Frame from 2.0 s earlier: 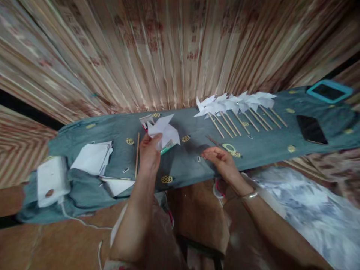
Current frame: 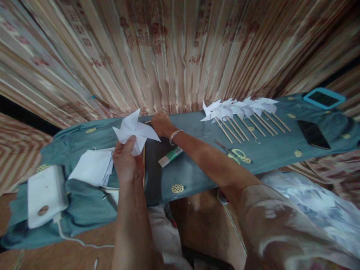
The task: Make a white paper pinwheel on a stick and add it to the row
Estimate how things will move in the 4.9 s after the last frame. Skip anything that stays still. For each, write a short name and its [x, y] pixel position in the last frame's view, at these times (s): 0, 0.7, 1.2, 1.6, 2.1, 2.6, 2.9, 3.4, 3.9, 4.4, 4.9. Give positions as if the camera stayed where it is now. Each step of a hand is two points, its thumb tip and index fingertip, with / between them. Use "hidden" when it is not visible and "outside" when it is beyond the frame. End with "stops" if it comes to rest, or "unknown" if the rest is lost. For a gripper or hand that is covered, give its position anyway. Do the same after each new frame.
white paper pinwheel: [136, 133] [138, 133] [136, 133] [137, 133] [136, 133] [136, 133] [136, 133] [147, 132] [188, 138] [200, 140] [201, 140]
left hand: [138, 135]/[130, 138] [140, 135]/[133, 136] [139, 136]/[132, 139] [139, 136]/[132, 138] [139, 135]/[132, 137] [139, 135]/[133, 135] [138, 135]/[132, 135] [149, 135]/[142, 135] [190, 140]/[184, 135] [203, 142]/[197, 137] [202, 143]/[198, 139]
right hand: [151, 126]/[152, 125] [149, 126]/[151, 125] [152, 127]/[153, 127] [148, 125]/[150, 126] [146, 128]/[150, 126] [145, 127]/[152, 126] [148, 128]/[152, 127] [181, 133]/[180, 136] [211, 158]/[207, 158] [205, 159]/[207, 163] [208, 160]/[207, 165]

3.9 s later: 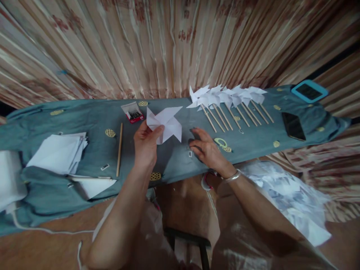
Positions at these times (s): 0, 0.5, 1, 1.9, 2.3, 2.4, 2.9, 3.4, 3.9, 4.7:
white paper pinwheel: [164, 124] [178, 127] [178, 127] [200, 131] [199, 132] [199, 132] [200, 133] stops
left hand: [166, 127]/[160, 121] [180, 129]/[175, 124] [180, 130]/[176, 126] [201, 134]/[197, 132] [203, 135]/[198, 131] [203, 135]/[198, 131] [205, 136]/[199, 132] stops
right hand: [192, 147]/[188, 147] [186, 148]/[188, 152] [189, 149]/[188, 154] [204, 136]/[202, 138] [202, 138]/[202, 138] [202, 138]/[202, 138] [203, 138]/[203, 138] [203, 139]/[203, 138] [202, 137]/[202, 140] [201, 137]/[205, 133]

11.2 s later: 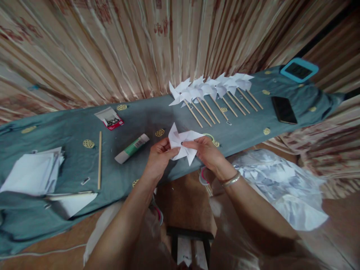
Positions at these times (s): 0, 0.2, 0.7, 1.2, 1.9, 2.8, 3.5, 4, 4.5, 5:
white paper pinwheel: [182, 143] [182, 143] [182, 143] [182, 143] [177, 138] [180, 140] [181, 142] [172, 137] stops
small metal thumbtack: [182, 143] [182, 144] [182, 144] [182, 144] [177, 138] hidden hidden hidden hidden hidden
left hand: [183, 150]/[180, 141] [184, 149]/[181, 141] [184, 150]/[181, 142] [185, 151]/[181, 144] [180, 141]/[174, 136] [183, 145]/[182, 139] [184, 148]/[184, 141] [173, 140]/[171, 135] [172, 136]/[168, 132] [176, 138]/[173, 135]
right hand: [181, 144]/[181, 144] [181, 144]/[181, 145] [181, 144]/[181, 144] [181, 145]/[181, 146] [191, 133]/[190, 131] [185, 144]/[184, 147] [187, 149]/[188, 153] [194, 144]/[196, 147] [189, 142]/[186, 136] [180, 145]/[180, 146]

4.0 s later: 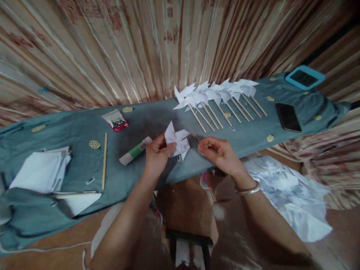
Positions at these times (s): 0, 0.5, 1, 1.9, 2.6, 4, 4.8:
white paper pinwheel: [177, 141] [175, 139] [177, 139] [180, 140] [175, 139] [167, 137] [174, 138]
left hand: [178, 144]/[176, 139] [177, 141]/[173, 137] [181, 143]/[178, 139] [185, 144]/[181, 142] [180, 142]/[175, 140] [171, 139]/[165, 138] [177, 142]/[172, 139]
right hand: [198, 149]/[199, 152] [193, 147]/[190, 141] [184, 149]/[184, 151] [186, 146]/[187, 148] [190, 143]/[190, 144] [192, 157]/[188, 159] [192, 154]/[191, 154]

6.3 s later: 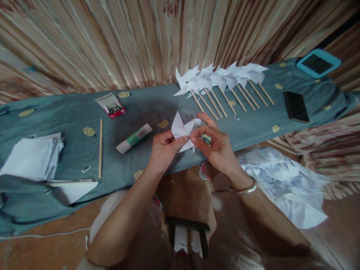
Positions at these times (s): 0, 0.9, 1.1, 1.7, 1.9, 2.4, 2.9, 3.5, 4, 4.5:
white paper pinwheel: [186, 133] [187, 132] [188, 133] [190, 134] [190, 133] [190, 133] [190, 133] [188, 134] [182, 133] [172, 135]
left hand: [191, 138]/[189, 134] [195, 138]/[189, 134] [194, 135]/[189, 132] [194, 136]/[189, 134] [195, 136]/[189, 132] [192, 134]/[188, 132] [194, 136]/[188, 134] [192, 136]/[187, 135] [186, 135]/[182, 133] [175, 135]/[172, 134]
right hand: [191, 138]/[190, 138] [190, 137]/[191, 138] [190, 136]/[198, 118] [190, 135]/[198, 119] [189, 135]/[197, 120] [189, 135]/[195, 120] [190, 135]/[195, 121] [186, 135]/[189, 125] [181, 133]/[185, 128] [170, 133]/[174, 128]

